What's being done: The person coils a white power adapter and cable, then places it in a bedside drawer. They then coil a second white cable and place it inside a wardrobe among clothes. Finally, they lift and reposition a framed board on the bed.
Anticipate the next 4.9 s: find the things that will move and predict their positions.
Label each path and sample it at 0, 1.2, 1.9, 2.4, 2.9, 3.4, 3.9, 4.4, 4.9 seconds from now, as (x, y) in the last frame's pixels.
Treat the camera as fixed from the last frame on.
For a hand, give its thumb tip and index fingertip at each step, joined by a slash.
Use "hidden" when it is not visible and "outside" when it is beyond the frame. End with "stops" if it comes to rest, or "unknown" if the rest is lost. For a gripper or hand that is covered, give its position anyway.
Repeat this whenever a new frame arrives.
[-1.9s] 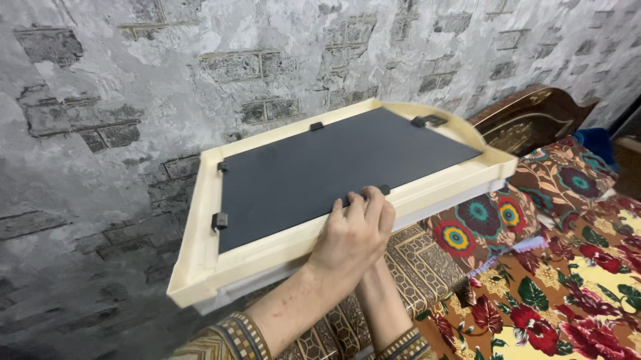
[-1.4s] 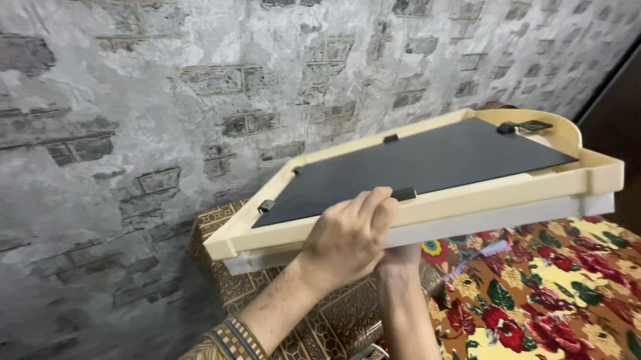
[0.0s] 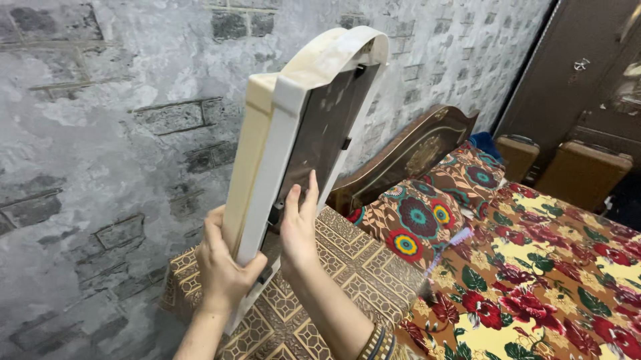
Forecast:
stacked pair of arched white and cream framed boards: (298, 165) (269, 161) (266, 167) (268, 171) (271, 172) (264, 175) (258, 171) (294, 179) (338, 191)
left hand: (257, 248)/(229, 208) (222, 238)/(178, 209) (209, 243)/(161, 219) (209, 246)/(164, 216) (194, 230)/(157, 206) (184, 221)/(156, 203) (171, 223)/(159, 221) (197, 212)/(190, 214) (241, 207)/(235, 207)
right hand: (297, 186)/(312, 172) (268, 204)/(300, 177) (333, 152)/(335, 150) (340, 139)/(327, 150) (347, 142)/(338, 162) (339, 145)/(331, 155) (341, 145)/(332, 155) (382, 160)/(370, 176) (439, 187)/(428, 206)

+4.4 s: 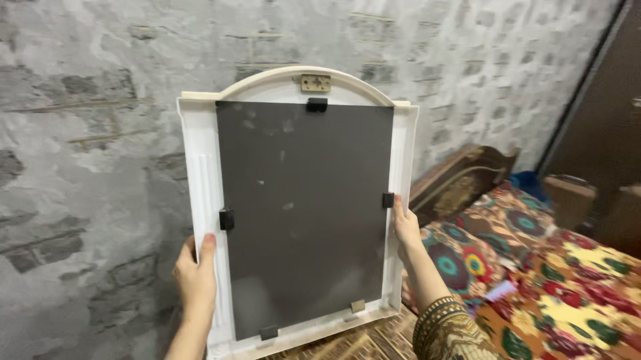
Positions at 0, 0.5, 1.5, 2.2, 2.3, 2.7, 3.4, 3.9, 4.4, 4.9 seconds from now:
stacked pair of arched white and cream framed boards: (306, 212) (348, 226) outside hidden hidden hidden hidden hidden hidden hidden
left hand: (208, 238)/(204, 239) (250, 236)/(246, 235) outside unknown
right hand: (398, 197)/(387, 213) (459, 229)/(447, 250) unknown

